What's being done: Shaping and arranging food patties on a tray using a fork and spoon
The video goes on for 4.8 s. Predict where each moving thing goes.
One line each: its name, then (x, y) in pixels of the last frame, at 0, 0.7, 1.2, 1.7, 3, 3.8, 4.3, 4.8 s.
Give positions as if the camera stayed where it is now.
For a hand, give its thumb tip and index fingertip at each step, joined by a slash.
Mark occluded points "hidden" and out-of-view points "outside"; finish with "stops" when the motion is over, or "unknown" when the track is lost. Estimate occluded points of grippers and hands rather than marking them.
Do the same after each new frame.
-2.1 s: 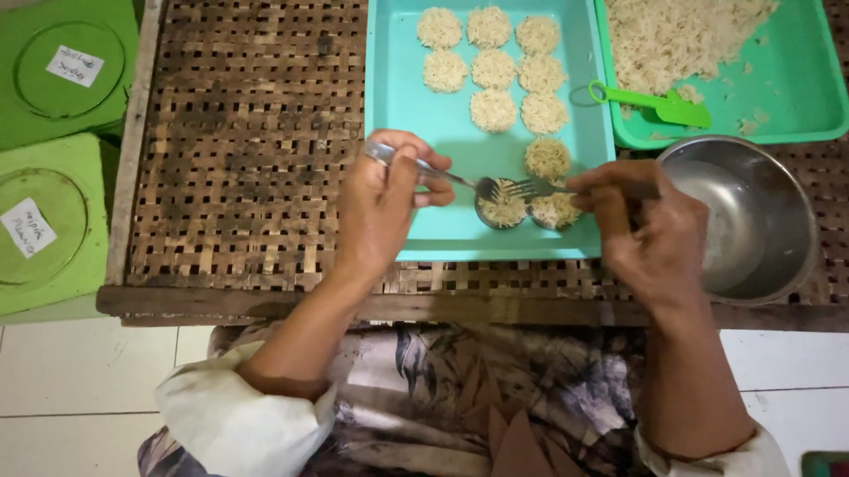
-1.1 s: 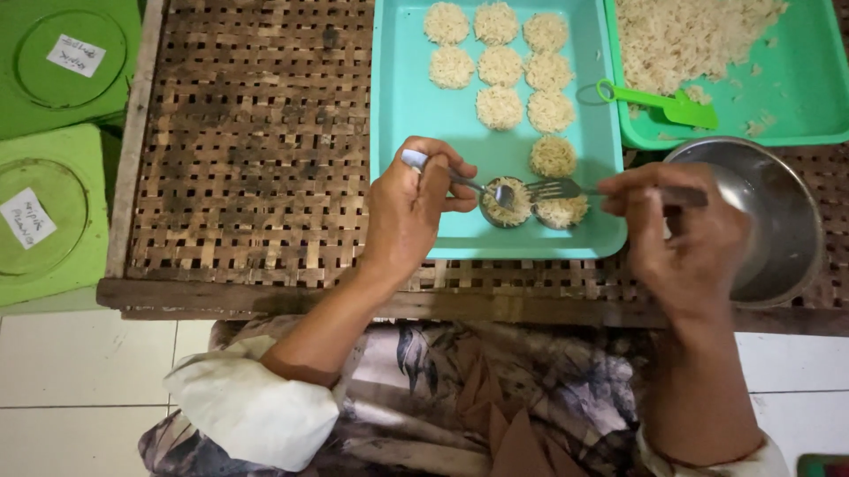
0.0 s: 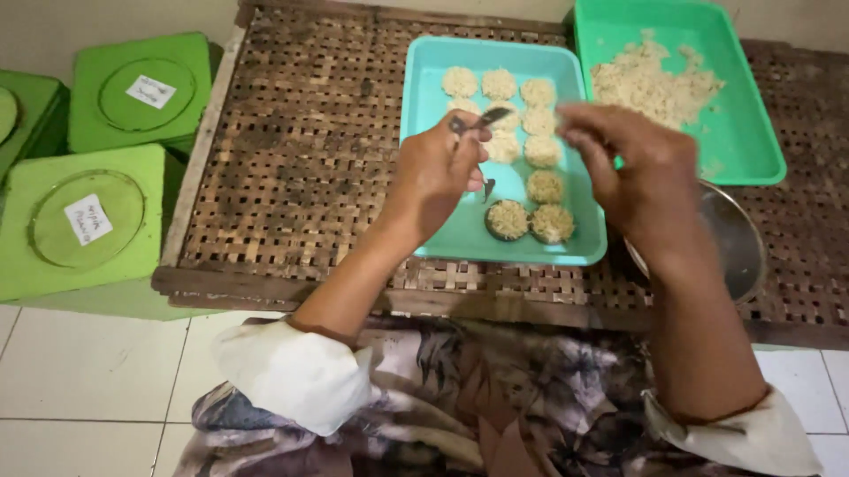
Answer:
shiny metal fork: (475, 159) (432, 141) (412, 148) (412, 148) (428, 158) (429, 156) (424, 154) (415, 148)
darker metal fork: (486, 121) (410, 111) (391, 120) (390, 122) (409, 142) (405, 139) (400, 138) (387, 134)
dark ring mold: (507, 220) (502, 221) (502, 222) (511, 182) (502, 181) stops
left hand: (477, 133)/(489, 136) (412, 115)/(431, 118) (393, 125)/(414, 128) (391, 129)/(412, 131) (411, 140)/(430, 143) (409, 136)/(429, 139) (406, 136)/(425, 138) (397, 131)/(416, 130)
right hand: (573, 135)/(564, 112) (512, 211)/(501, 200) (512, 207)/(510, 204) (522, 171)/(523, 165) (565, 179)/(567, 181) (538, 236)/(556, 199) (540, 236)/(554, 196) (547, 231)/(551, 191)

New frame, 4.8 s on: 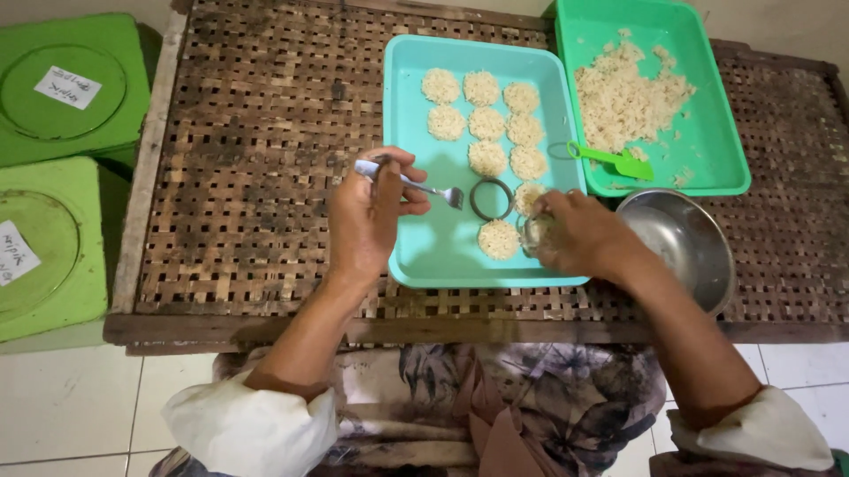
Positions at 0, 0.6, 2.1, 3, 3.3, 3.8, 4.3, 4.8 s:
shiny metal fork: (410, 183) (356, 161) (392, 163) (414, 164) (420, 167) (423, 171) stops
darker metal fork: (379, 167) (305, 162) (350, 162) (376, 157) (381, 157) (385, 163) stops
dark ring mold: (537, 233) (439, 233) (450, 158) stops
left hand: (390, 164)/(410, 163) (314, 147)/(335, 137) (359, 154)/(377, 145) (390, 155)/(397, 147) (400, 158)/(406, 150) (403, 160)/(409, 155) (402, 165)/(409, 154) (405, 168)/(413, 158)
right hand: (539, 255)/(541, 212) (444, 259)/(431, 209) (672, 95)/(684, 91) (655, 118)/(659, 113) (649, 119)/(646, 100) (701, 134)/(703, 127) (672, 140)/(675, 146) (649, 158)/(635, 141)

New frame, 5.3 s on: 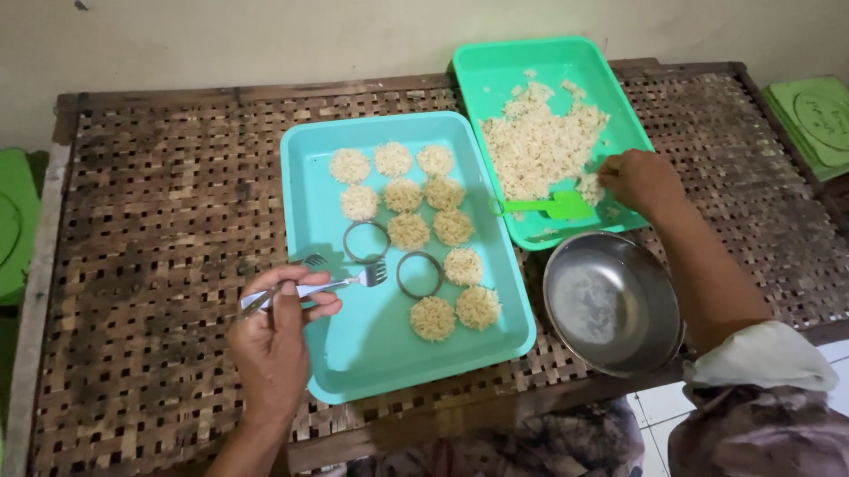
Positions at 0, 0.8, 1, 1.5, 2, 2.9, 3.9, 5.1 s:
shiny metal fork: (316, 288) (315, 289) (314, 290) (313, 291) (312, 291) (298, 291) (285, 291) (269, 304)
darker metal fork: (271, 291) (273, 292) (271, 293) (269, 296) (269, 296) (254, 298) (245, 295) (229, 314)
clump of sticky rice: (590, 188) (608, 194) (606, 193) (610, 188) (614, 182) (602, 181) (586, 158) (413, 265)
left hand: (294, 288)/(304, 272) (295, 289)/(306, 274) (294, 289)/(305, 275) (294, 289)/(302, 273) (293, 291)/(301, 275) (278, 291)/(287, 274) (266, 288)/(275, 268) (238, 303)/(259, 282)
right hand: (606, 178)/(608, 175) (623, 183)/(626, 177) (615, 208)/(615, 173) (568, 181)/(573, 161) (625, 178)/(630, 174) (603, 175)/(632, 162) (587, 166)/(587, 150) (416, 261)/(412, 253)

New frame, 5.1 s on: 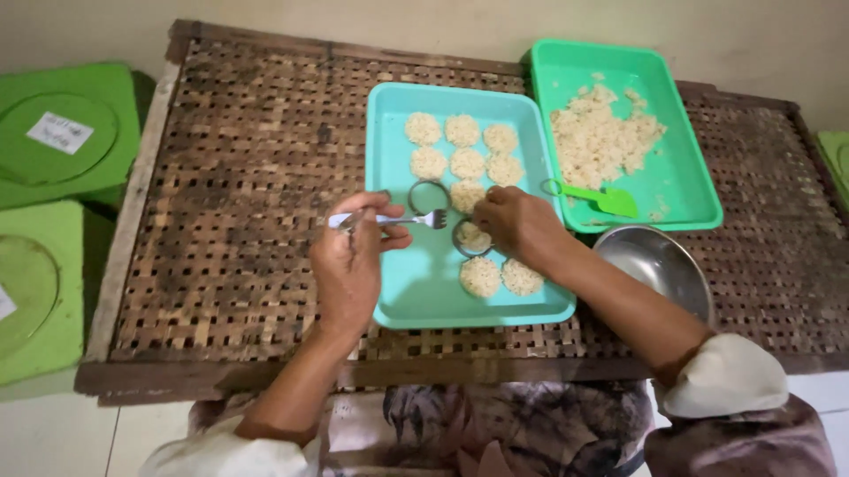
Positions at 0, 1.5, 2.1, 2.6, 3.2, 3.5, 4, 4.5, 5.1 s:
shiny metal fork: (387, 220) (415, 218) (423, 224) (424, 229) stops
darker metal fork: (354, 221) (378, 225) (386, 230) (391, 230) stops
clump of sticky rice: hidden (655, 165) (666, 179) (660, 175) (666, 184) (667, 184) (665, 180) (661, 178) (657, 185)
left hand: (365, 213)/(382, 201) (398, 215)/(400, 206) (409, 225)/(414, 210) (414, 227)/(417, 210) stops
right hand: (483, 228)/(480, 220) (670, 157)/(681, 153) (688, 180)/(696, 175) (657, 190)/(669, 177) (684, 185)/(683, 182) (678, 196)/(697, 180) (703, 175)/(708, 166) (665, 174)/(675, 168) (659, 181)/(687, 183)

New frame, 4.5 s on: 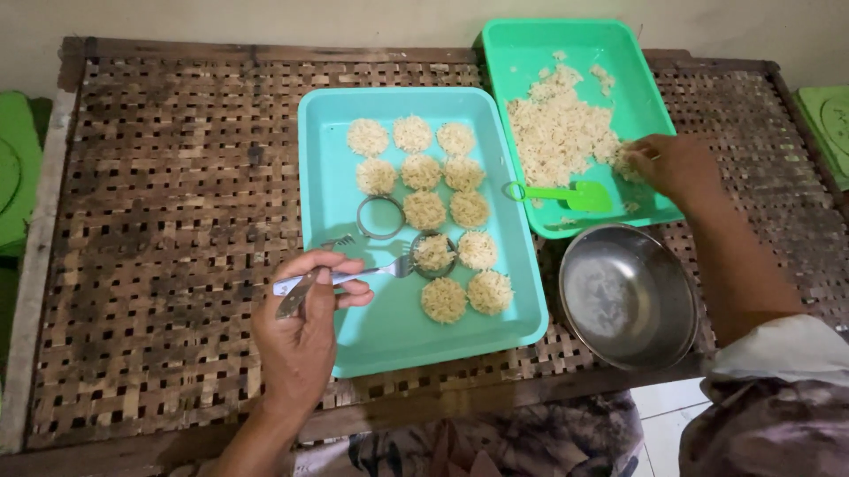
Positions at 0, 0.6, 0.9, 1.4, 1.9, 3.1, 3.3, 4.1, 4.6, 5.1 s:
shiny metal fork: (344, 277) (343, 279) (341, 280) (319, 269) (270, 258) (224, 265) (222, 268) (233, 269) (284, 262) (340, 242)
darker metal fork: (304, 286) (302, 289) (300, 288) (275, 277) (212, 269) (176, 275) (175, 278) (187, 278) (257, 273) (321, 249)
clump of sticky rice: (627, 162) (624, 169) (627, 164) (630, 171) (600, 148) (364, 219) (367, 219) (366, 224) (373, 219) (373, 219)
left hand: (333, 277)/(336, 256) (331, 281)/(334, 258) (332, 281)/(335, 259) (304, 266)/(310, 247) (238, 257)/(248, 236) (173, 264)/(212, 240) (174, 266)/(215, 242) (188, 264)/(224, 243) (266, 250)/(292, 234) (335, 227)/(355, 214)
right hand: (629, 159)/(641, 150) (624, 167)/(655, 165) (617, 166)/(645, 164) (630, 184)/(648, 168) (606, 161)/(608, 137) (382, 197)/(352, 180) (373, 202)/(359, 186) (367, 212)/(358, 200) (394, 193)/(379, 182) (405, 228)/(385, 192)

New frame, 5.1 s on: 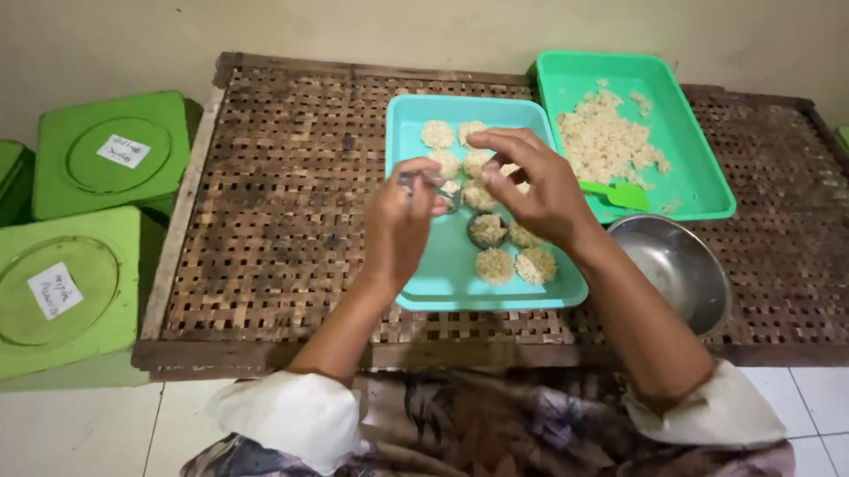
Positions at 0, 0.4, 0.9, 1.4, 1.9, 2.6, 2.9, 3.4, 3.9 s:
shiny metal fork: (427, 189) (485, 211) (454, 208) (452, 215) (448, 210) (457, 213) (457, 217) (447, 209) (446, 210)
darker metal fork: (411, 193) (556, 169) (581, 209) (562, 219) (542, 219) (542, 219) (556, 209) (544, 214) (540, 215)
left hand: (426, 175)/(440, 168) (493, 197)/(492, 225) (434, 196)/(451, 182) (434, 205)/(447, 191) (427, 200)/(444, 184) (439, 203)/(455, 190) (439, 207)/(452, 196) (430, 200)/(445, 187) (430, 199)/(445, 188)
right hand: (484, 174)/(471, 143) (570, 159)/(564, 157) (588, 203)/(593, 192) (552, 217)/(550, 211) (561, 216)/(543, 215) (552, 216)/(536, 213) (569, 204)/(554, 203) (559, 210)/(543, 207) (552, 214)/(536, 208)

